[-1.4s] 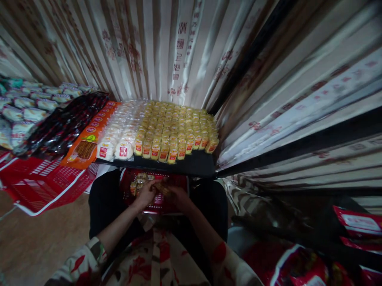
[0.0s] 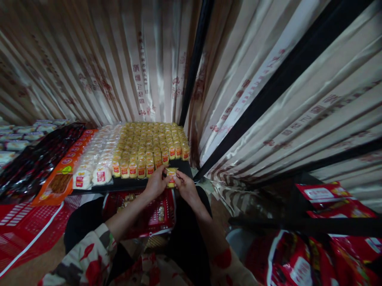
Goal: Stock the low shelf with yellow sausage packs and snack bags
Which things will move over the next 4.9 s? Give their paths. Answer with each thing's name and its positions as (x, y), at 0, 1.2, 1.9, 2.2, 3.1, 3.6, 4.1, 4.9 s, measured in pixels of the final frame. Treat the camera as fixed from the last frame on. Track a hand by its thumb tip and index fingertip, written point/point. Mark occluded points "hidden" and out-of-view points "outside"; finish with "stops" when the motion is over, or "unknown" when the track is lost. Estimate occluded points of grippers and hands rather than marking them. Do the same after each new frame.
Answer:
yellow snack pack with red label: (171, 177) (179, 156) stops
yellow snack pack with red label: hidden hidden hidden hidden hidden hidden (138, 210) (149, 201)
left hand: (169, 176)/(169, 168) (178, 155)/(176, 149) (176, 155)/(177, 152) (177, 157)/(176, 150) (137, 216)/(140, 214) unknown
right hand: (174, 178)/(171, 172) (180, 170)/(180, 157) (178, 168)/(180, 156) (177, 167)/(180, 157) (148, 214)/(143, 215) (141, 225)/(135, 225) (143, 204)/(142, 209) (155, 202)/(155, 196)

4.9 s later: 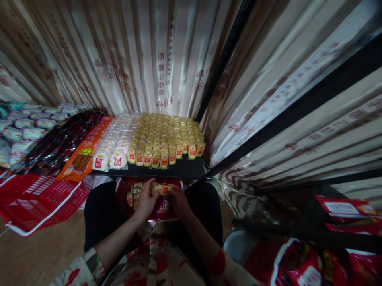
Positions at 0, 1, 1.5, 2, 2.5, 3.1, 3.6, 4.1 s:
yellow snack pack with red label: (162, 190) (181, 156) (186, 152) stops
left hand: (157, 189)/(155, 179) (180, 154)/(182, 145) (186, 148)/(191, 143) (189, 149)/(191, 145) (187, 152)/(189, 147) (187, 160)/(188, 153) (186, 164)/(188, 158) (154, 198)/(157, 194)
right hand: (168, 191)/(168, 186) (190, 161)/(189, 151) (191, 160)/(191, 151) (192, 161)/(191, 152) (189, 162)/(187, 153) (188, 162)/(187, 153) (188, 162)/(186, 153) (169, 179)/(162, 175)

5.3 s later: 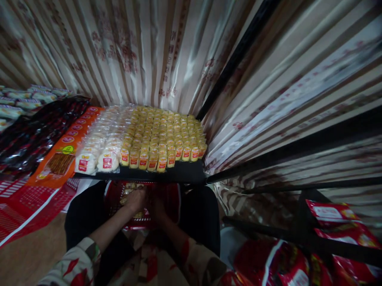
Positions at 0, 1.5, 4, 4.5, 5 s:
left hand: (145, 196)/(145, 193) (179, 176)/(187, 167) unknown

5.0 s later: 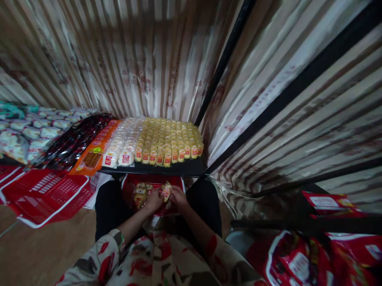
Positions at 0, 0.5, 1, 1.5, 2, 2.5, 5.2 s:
yellow snack pack with red label: (167, 191) (176, 182) (190, 168) (191, 157) (190, 156) stops
left hand: (162, 196)/(162, 190) (171, 186)/(173, 183) (181, 174)/(181, 166) (190, 167)/(189, 162) (191, 166)/(190, 160) (192, 167)/(191, 162) (149, 193)/(151, 194)
right hand: (170, 187)/(170, 189) (179, 184)/(180, 181) (191, 171)/(191, 168) (193, 161)/(193, 157) (194, 162)/(193, 158) (194, 164)/(191, 158) (158, 192)/(159, 192)

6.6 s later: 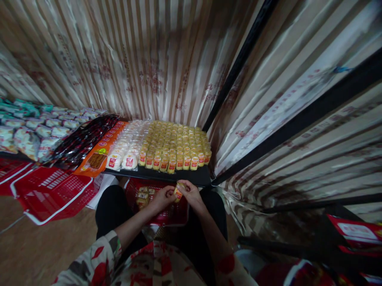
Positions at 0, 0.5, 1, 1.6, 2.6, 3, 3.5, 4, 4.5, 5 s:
yellow snack pack with red label: (178, 193) (177, 183) (183, 182) (194, 169) (209, 163) (212, 163) (209, 161) (211, 161) (207, 162) (210, 160)
left hand: (175, 196)/(177, 191) (176, 184)/(176, 185) (182, 179)/(182, 178) (194, 170)/(192, 166) (207, 164)/(206, 161) (210, 164)/(211, 161) (209, 163)/(207, 161) (210, 162)/(209, 158) (203, 170)/(205, 167) (205, 170)/(209, 166)
right hand: (177, 186)/(178, 184) (178, 186)/(178, 182) (185, 185)/(183, 179) (193, 185)/(198, 174) (199, 180)/(209, 169) (201, 178)/(211, 169) (200, 178)/(207, 166) (201, 177)/(210, 166) (199, 176)/(208, 166) (197, 174)/(206, 165)

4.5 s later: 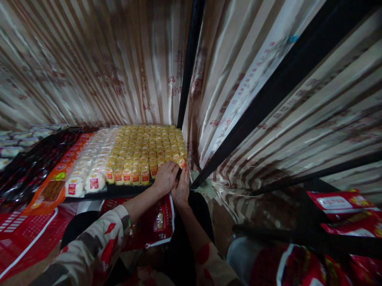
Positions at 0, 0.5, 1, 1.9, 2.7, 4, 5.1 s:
right hand: (176, 181)/(185, 167) (173, 180)/(182, 167) (174, 179)/(181, 167) (175, 177)/(182, 165) (179, 176)/(185, 161) stops

